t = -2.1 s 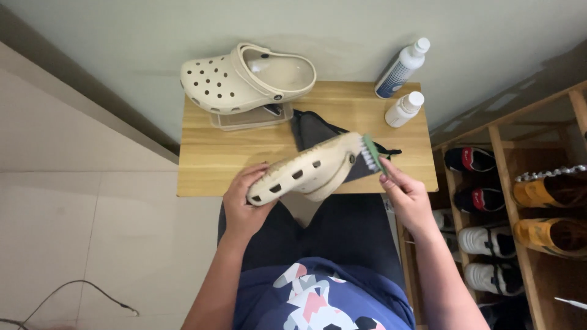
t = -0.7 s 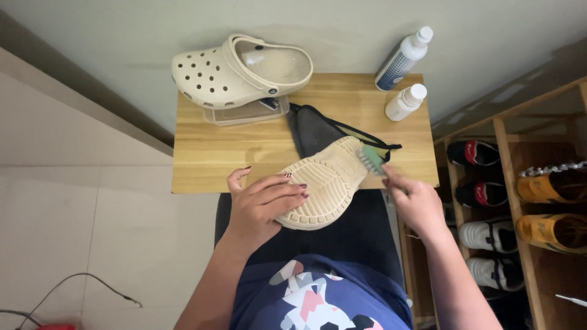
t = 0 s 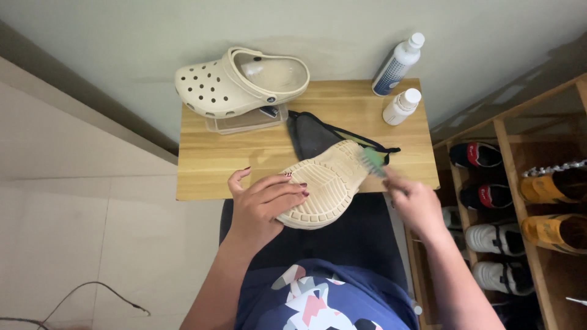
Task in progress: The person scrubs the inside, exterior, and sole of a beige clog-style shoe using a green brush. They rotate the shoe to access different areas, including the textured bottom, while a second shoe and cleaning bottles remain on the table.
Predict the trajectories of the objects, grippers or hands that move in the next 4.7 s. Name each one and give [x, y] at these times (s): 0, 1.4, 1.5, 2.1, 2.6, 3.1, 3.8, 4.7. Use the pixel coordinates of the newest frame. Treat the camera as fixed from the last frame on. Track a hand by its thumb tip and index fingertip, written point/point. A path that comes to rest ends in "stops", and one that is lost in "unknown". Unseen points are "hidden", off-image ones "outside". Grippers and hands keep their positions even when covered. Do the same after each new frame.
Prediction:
green scrub brush: [376, 165] [364, 166] [355, 176] [358, 166] [362, 163] [372, 157] [364, 158] [369, 159]
left hand: [288, 199]/[305, 202] [306, 195]/[316, 203] [305, 196]/[313, 204] [302, 198]/[314, 203] [301, 196]/[310, 204] [302, 197]/[312, 203] [288, 197]/[307, 200] [301, 197]/[310, 194]
right hand: [390, 185]/[382, 182] [377, 188]/[368, 180] [367, 198]/[359, 185] [377, 190]/[369, 186] [379, 183]/[369, 174] [385, 173]/[377, 164] [375, 176]/[369, 164] [383, 178]/[377, 169]

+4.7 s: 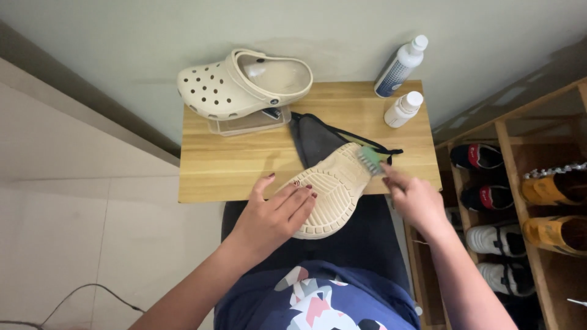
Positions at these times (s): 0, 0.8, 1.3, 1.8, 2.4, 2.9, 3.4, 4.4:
green scrub brush: [372, 162] [372, 161] [363, 164] [360, 164] [360, 161] [373, 155] [356, 170] [358, 170]
left hand: [306, 201]/[315, 198] [310, 198]/[318, 194] [307, 199]/[315, 189] [287, 201]/[316, 189] [291, 202]/[317, 193] [286, 209]/[317, 195] [289, 204]/[315, 197] [282, 205]/[313, 195]
right hand: [387, 182]/[380, 172] [383, 179]/[374, 167] [377, 176]/[371, 170] [376, 179]/[366, 167] [376, 182]/[367, 172] [386, 169]/[378, 163] [371, 187]/[363, 174] [376, 188]/[366, 178]

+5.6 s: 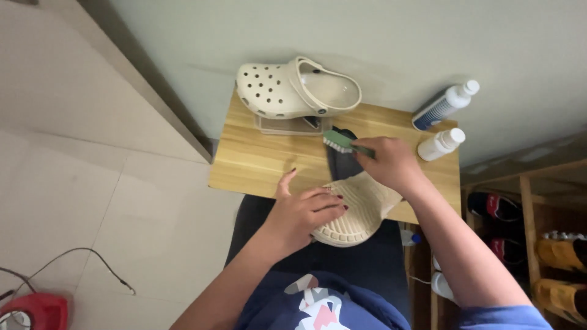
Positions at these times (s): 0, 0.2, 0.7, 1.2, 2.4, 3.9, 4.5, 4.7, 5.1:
beige clog shoe: [356, 207] [353, 210] [352, 212] [353, 211] [371, 205] [373, 212] [363, 212] [367, 211] [367, 210]
green scrub brush: [343, 144] [317, 132] [310, 127] [314, 129] [395, 194] [405, 187] [382, 199] [389, 197] [379, 213]
left hand: [314, 222]/[340, 213] [315, 219]/[341, 215] [321, 216]/[343, 215] [319, 220]/[343, 215] [335, 216]/[358, 210] [339, 220]/[354, 225] [325, 217]/[340, 225] [330, 224]/[348, 223] [329, 219]/[351, 217]
right hand: [358, 154]/[351, 143] [334, 138]/[328, 136] [325, 135]/[319, 137] [329, 131]/[323, 132] [406, 220]/[400, 205] [416, 207]/[412, 192] [396, 229]/[385, 223] [401, 228]/[394, 222] [392, 242]/[387, 228]

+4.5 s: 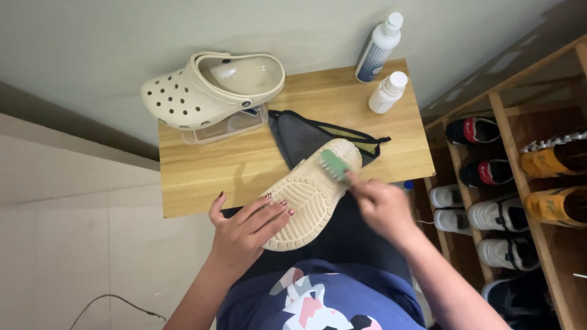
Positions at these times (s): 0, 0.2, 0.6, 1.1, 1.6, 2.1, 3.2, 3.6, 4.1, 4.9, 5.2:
green scrub brush: [338, 168] [345, 163] [338, 183] [365, 163] [366, 148] [369, 151] [354, 144] [355, 139] [368, 150] [374, 152] [345, 131]
left hand: [269, 214]/[286, 217] [274, 219]/[293, 212] [273, 215]/[294, 206] [269, 216]/[295, 206] [272, 215]/[299, 206] [275, 213]/[298, 206] [273, 215]/[297, 203] [275, 216]/[298, 201] [274, 218]/[296, 202] [278, 219]/[300, 201] [281, 218]/[299, 203]
right hand: [358, 194]/[348, 190] [365, 191]/[357, 187] [358, 208]/[350, 196] [376, 187]/[373, 177] [377, 166]/[377, 155] [380, 167]/[377, 156] [369, 161]/[365, 146] [365, 153]/[362, 141] [378, 166]/[376, 154] [386, 168]/[383, 156] [355, 142]/[353, 135]

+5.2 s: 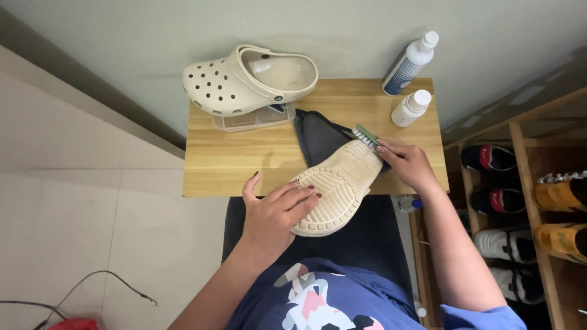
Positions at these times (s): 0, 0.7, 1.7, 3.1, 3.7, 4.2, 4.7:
green scrub brush: [368, 138] [369, 146] [380, 161] [366, 181] [371, 173] [366, 179] [384, 167]
left hand: [298, 210]/[318, 198] [302, 211]/[323, 200] [293, 216]/[322, 201] [287, 212]/[321, 196] [288, 214]/[321, 198] [291, 210]/[320, 197] [295, 211]/[322, 202]
right hand: [376, 150]/[375, 143] [374, 167]/[373, 159] [395, 185]/[389, 174] [378, 204]/[374, 192] [383, 198]/[379, 185] [380, 203]/[376, 197] [397, 192]/[391, 179]

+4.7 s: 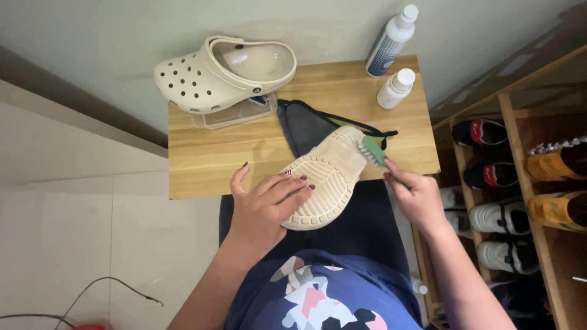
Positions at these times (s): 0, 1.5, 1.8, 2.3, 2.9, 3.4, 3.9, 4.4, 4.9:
beige clog shoe: [325, 179] [327, 178] [326, 180] [329, 179] [330, 182] [327, 185] [328, 187] stops
green scrub brush: [373, 152] [379, 147] [368, 148] [352, 154] [345, 150] [342, 153] [353, 150] [368, 136] [368, 141]
left hand: [284, 205]/[310, 194] [285, 206]/[312, 193] [296, 203]/[315, 194] [297, 198]/[315, 193] [315, 196]/[321, 197] [320, 194]/[323, 196] [330, 202]/[332, 206] [336, 211]/[336, 213] [336, 209]/[334, 212]
right hand: [388, 177]/[381, 164] [392, 168]/[388, 156] [384, 169]/[379, 158] [370, 177]/[363, 167] [368, 170]/[358, 161] [363, 177]/[354, 164] [379, 173]/[370, 164] [384, 154]/[377, 145] [383, 160]/[377, 151]

